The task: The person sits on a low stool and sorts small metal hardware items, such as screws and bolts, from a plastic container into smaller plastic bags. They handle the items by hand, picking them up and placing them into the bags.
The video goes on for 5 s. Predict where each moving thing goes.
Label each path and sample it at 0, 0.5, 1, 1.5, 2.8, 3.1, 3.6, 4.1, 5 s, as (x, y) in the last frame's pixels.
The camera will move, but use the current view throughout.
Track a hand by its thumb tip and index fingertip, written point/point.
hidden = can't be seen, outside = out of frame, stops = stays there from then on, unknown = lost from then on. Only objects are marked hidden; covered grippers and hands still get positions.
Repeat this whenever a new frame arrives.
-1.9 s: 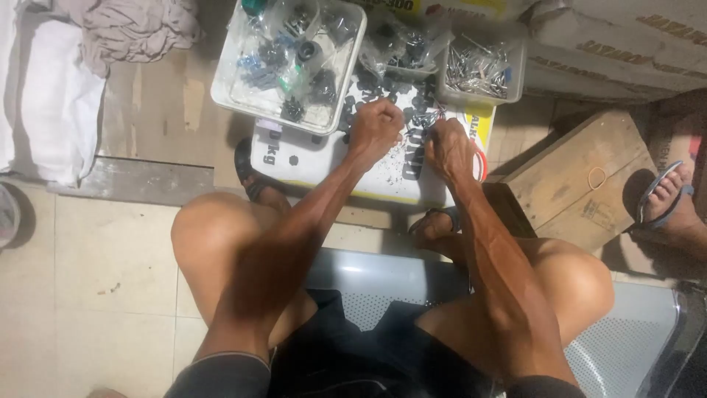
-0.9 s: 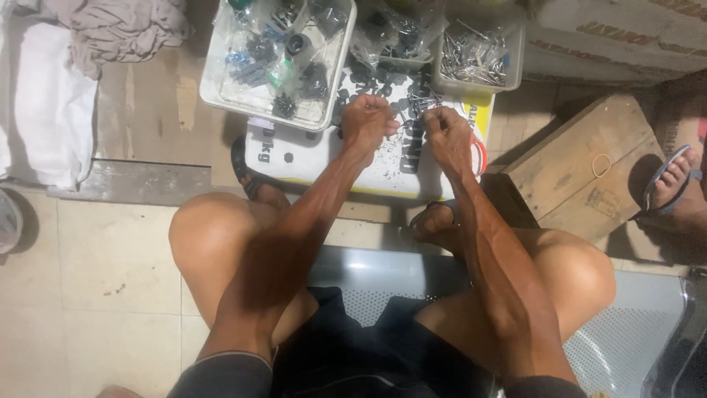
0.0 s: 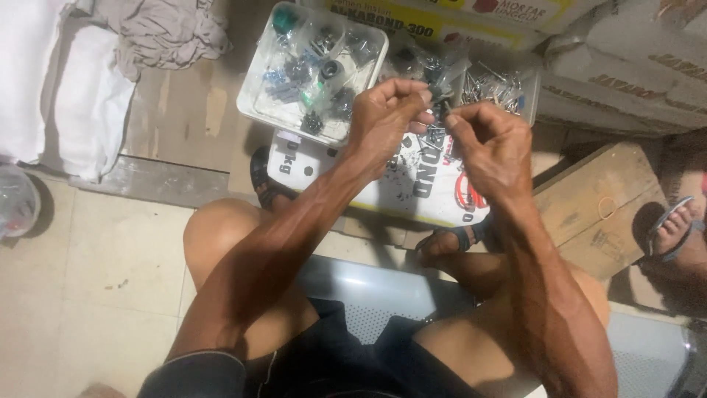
silver metal rivet: (437, 123) (447, 102) (456, 99) hidden hidden hidden hidden hidden hidden
silver metal rivet: hidden hidden hidden hidden hidden (446, 139) (418, 121) (435, 100) hidden
left hand: (426, 99)/(426, 88) (440, 98)/(440, 94) (446, 95)/(455, 99) (449, 95)/(455, 101) (396, 156)/(396, 155) (410, 118)/(416, 120) (411, 109)/(413, 114) (421, 98)/(427, 105) (383, 156)/(384, 151)
right hand: (454, 118)/(451, 128) (453, 108)/(447, 117) (457, 105)/(459, 113) (457, 92)/(455, 90) (441, 147)/(440, 146) (440, 135)/(441, 133) (427, 131)/(428, 138) (437, 109)/(439, 97) (438, 146)/(435, 143)

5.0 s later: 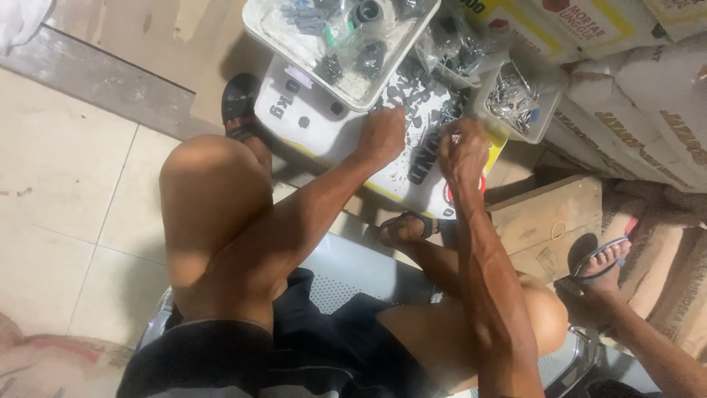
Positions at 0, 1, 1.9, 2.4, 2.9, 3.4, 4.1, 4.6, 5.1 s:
silver metal rivet: hidden (504, 123) (521, 116) (509, 104) hidden hidden hidden hidden hidden
silver metal rivet: hidden hidden hidden hidden hidden hidden (508, 123) (513, 106) (502, 110)
left hand: (395, 129)/(395, 124) (438, 106)/(433, 112) (477, 85)/(476, 87) (495, 96)/(499, 107) (443, 113)/(450, 120) (408, 126)/(410, 123) (448, 115)/(447, 113) (491, 87)/(490, 79) (496, 95)/(499, 91)
right hand: (450, 135)/(447, 131) (510, 127)/(504, 111) (521, 118)/(516, 106) (515, 109)/(525, 88) (450, 135)/(453, 141) (444, 126)/(447, 124) (523, 124)/(520, 117) (527, 126)/(516, 114) (519, 118)/(510, 106)

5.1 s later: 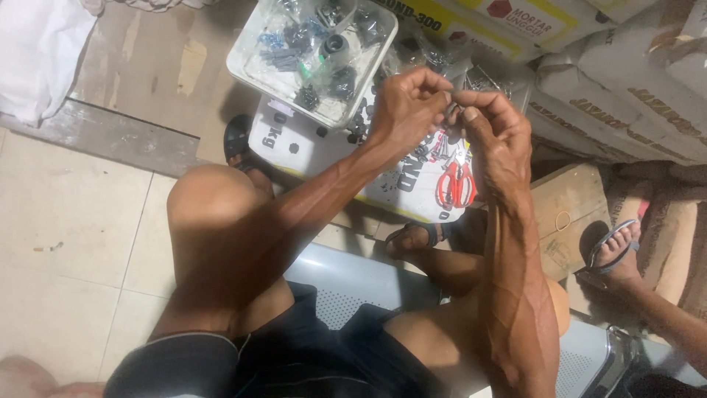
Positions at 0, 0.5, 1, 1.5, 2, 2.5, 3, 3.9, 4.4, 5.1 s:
silver metal rivet: hidden hidden hidden hidden hidden (521, 94) (469, 94) hidden hidden hidden
left hand: (448, 95)/(450, 92) (441, 111)/(441, 97) (407, 102)/(412, 111) (399, 115)/(403, 114) (416, 104)/(424, 109) (441, 93)/(444, 83) (448, 97)/(451, 90) (418, 87)/(429, 95) (435, 86)/(435, 90) (403, 106)/(409, 107)
right hand: (465, 111)/(456, 101) (451, 125)/(445, 127) (438, 126)/(433, 133) (422, 138)/(428, 131) (440, 116)/(438, 116) (519, 100)/(522, 99) (490, 94)/(495, 81) (434, 115)/(441, 119) (436, 122)/(435, 131) (444, 130)/(442, 129)

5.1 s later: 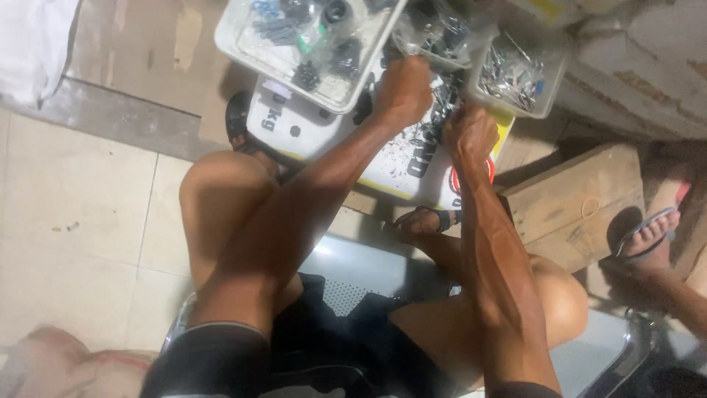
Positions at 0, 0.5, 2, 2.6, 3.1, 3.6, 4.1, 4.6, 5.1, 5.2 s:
silver metal rivet: hidden (482, 106) (486, 96) (489, 86) (493, 85) hidden hidden hidden hidden hidden
left hand: (417, 84)/(423, 83) (425, 71)/(423, 83) (459, 83)/(468, 72) (480, 70)/(492, 69) (490, 80)/(498, 73) (481, 74)/(501, 73) (461, 87)/(453, 95) (450, 70)/(452, 76) (405, 95)/(409, 91) (404, 97)/(398, 85)
right hand: (463, 108)/(461, 107) (504, 122)/(493, 129) (495, 124)/(486, 125) (504, 94)/(490, 111) (505, 93)/(490, 103) (491, 77)/(496, 79) (456, 95)/(452, 117) (483, 148)/(472, 143) (470, 146)/(463, 143) (474, 145)/(467, 143)

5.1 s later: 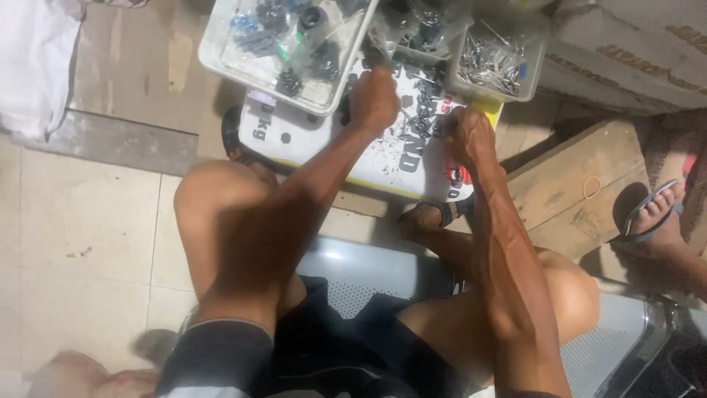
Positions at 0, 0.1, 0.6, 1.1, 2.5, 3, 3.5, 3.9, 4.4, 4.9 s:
silver metal rivet: hidden hidden (446, 95) (436, 75) hidden hidden hidden hidden hidden hidden
silver metal rivet: hidden hidden hidden hidden hidden hidden hidden (445, 103) (472, 82) (476, 72)
left hand: (385, 91)/(389, 87) (386, 93)/(379, 82) (382, 77)/(385, 82) (423, 57)/(421, 51) (395, 94)/(405, 101) (403, 102)/(404, 99) (402, 81)/(405, 91) (420, 65)/(422, 62) (446, 47)/(445, 42) (438, 49)/(440, 39)
right hand: (455, 136)/(449, 133) (458, 134)/(451, 132) (459, 110)/(455, 111) (444, 95)/(440, 72) (438, 106)/(437, 109) (471, 123)/(452, 103) (459, 118)/(455, 127) (455, 112)/(457, 106) (479, 80)/(472, 73) (479, 70)/(472, 62)

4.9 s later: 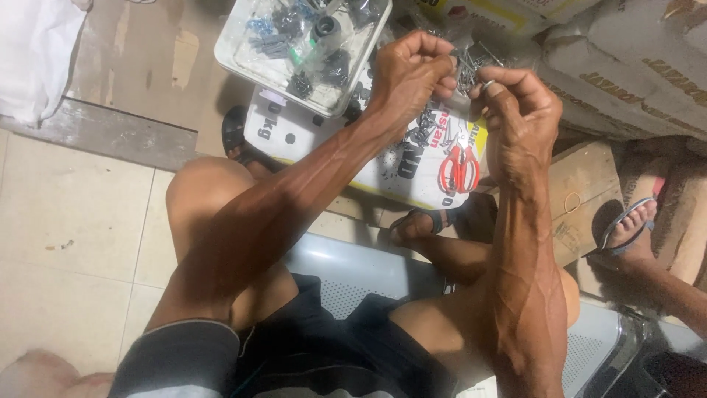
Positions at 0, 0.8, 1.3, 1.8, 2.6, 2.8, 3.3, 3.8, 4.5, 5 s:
silver metal rivet: hidden hidden hidden hidden (458, 85) (438, 92) (457, 89) hidden hidden hidden
left hand: (450, 63)/(452, 55) (393, 111)/(407, 116) (370, 123)/(366, 105) (380, 111)/(378, 104) (424, 58)/(422, 67) (416, 60)/(420, 59) (441, 74)/(446, 89) (436, 115)/(431, 125) (386, 166)/(383, 163) (372, 125)/(366, 120)
right hand: (488, 84)/(482, 77) (452, 127)/(442, 136) (460, 145)/(461, 141) (456, 151)/(454, 141) (464, 108)/(463, 83) (444, 110)/(442, 89) (458, 99)/(462, 86) (444, 120)/(442, 117) (442, 150)/(447, 140) (452, 139)/(449, 141)

